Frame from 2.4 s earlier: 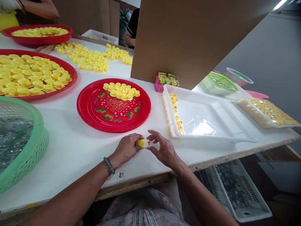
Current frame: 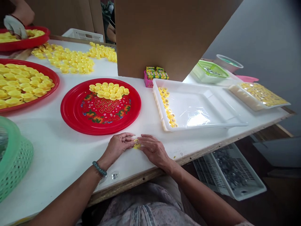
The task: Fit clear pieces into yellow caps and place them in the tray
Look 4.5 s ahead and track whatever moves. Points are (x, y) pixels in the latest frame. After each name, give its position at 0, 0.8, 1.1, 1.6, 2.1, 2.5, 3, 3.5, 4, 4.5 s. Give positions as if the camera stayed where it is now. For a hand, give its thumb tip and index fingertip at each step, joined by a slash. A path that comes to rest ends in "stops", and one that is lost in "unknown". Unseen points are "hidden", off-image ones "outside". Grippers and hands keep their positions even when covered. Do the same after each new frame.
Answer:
yellow plastic cap: (136, 144) (155, 126) (175, 97) hidden hidden hidden hidden hidden hidden hidden
clear plastic piece with black print: (136, 143) (157, 126) (176, 97) hidden hidden hidden hidden hidden hidden hidden
yellow plastic cap: (126, 91) (126, 91) (126, 91) (126, 91) (125, 90) (130, 100) (124, 142) (122, 144) hidden hidden
clear plastic piece with black print: (115, 175) (115, 175) (115, 175) (115, 175) (115, 175) (115, 175) (115, 175) (118, 173) (134, 146) (136, 145)
small white glue applicator: (134, 136) (135, 136) (136, 137) (136, 139) (124, 130) (116, 128) (113, 129) (113, 130) (129, 146) (131, 144)
right hand: (142, 146)/(136, 141) (157, 128)/(158, 122) (174, 98)/(176, 95) (169, 91)/(168, 85) (126, 92)/(124, 85) (129, 101)/(129, 97) (125, 147)/(122, 138) (120, 175)/(118, 176) (134, 146)/(133, 145) (130, 148)/(131, 143)

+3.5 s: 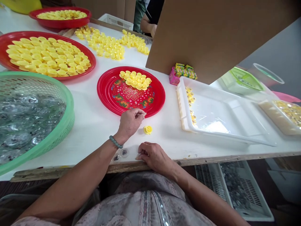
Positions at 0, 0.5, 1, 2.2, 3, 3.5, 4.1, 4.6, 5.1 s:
yellow plastic cap: (148, 130) hidden hidden (152, 130) (155, 130) (155, 130) (170, 126) (197, 103) hidden
clear plastic piece with black print: (139, 154) (159, 134) (160, 134) (164, 132) (155, 130) (155, 130) (169, 127) (197, 103) hidden
small white glue applicator: (142, 115) (157, 133) (158, 131) hidden hidden hidden (157, 126) stops
left hand: (146, 114)/(146, 115) (162, 128)/(162, 130) (163, 134)/(162, 129) (152, 132)/(158, 129) (153, 129)/(156, 123) (160, 129)/(155, 125) (161, 125)/(156, 126) (162, 129)/(156, 128) (159, 128)/(154, 128)
right hand: (141, 156)/(140, 157) (161, 134)/(160, 132) (155, 135)/(156, 131) (164, 136)/(164, 130) (154, 133)/(153, 129) (153, 134)/(156, 132) (170, 129)/(170, 123) (196, 105)/(199, 103) (197, 96)/(197, 96)

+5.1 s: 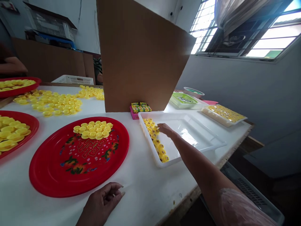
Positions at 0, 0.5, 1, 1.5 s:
yellow plastic cap: (110, 125) (110, 125) (110, 137) (112, 148)
small white glue applicator: (122, 190) (118, 189) (104, 184) (88, 180)
left hand: (122, 191)/(121, 188) (119, 191)/(121, 188) (105, 182)/(108, 184) (89, 178)/(91, 180)
right hand: (156, 127)/(156, 126) (117, 130)/(117, 128) (106, 141)/(107, 136) (107, 155)/(110, 149)

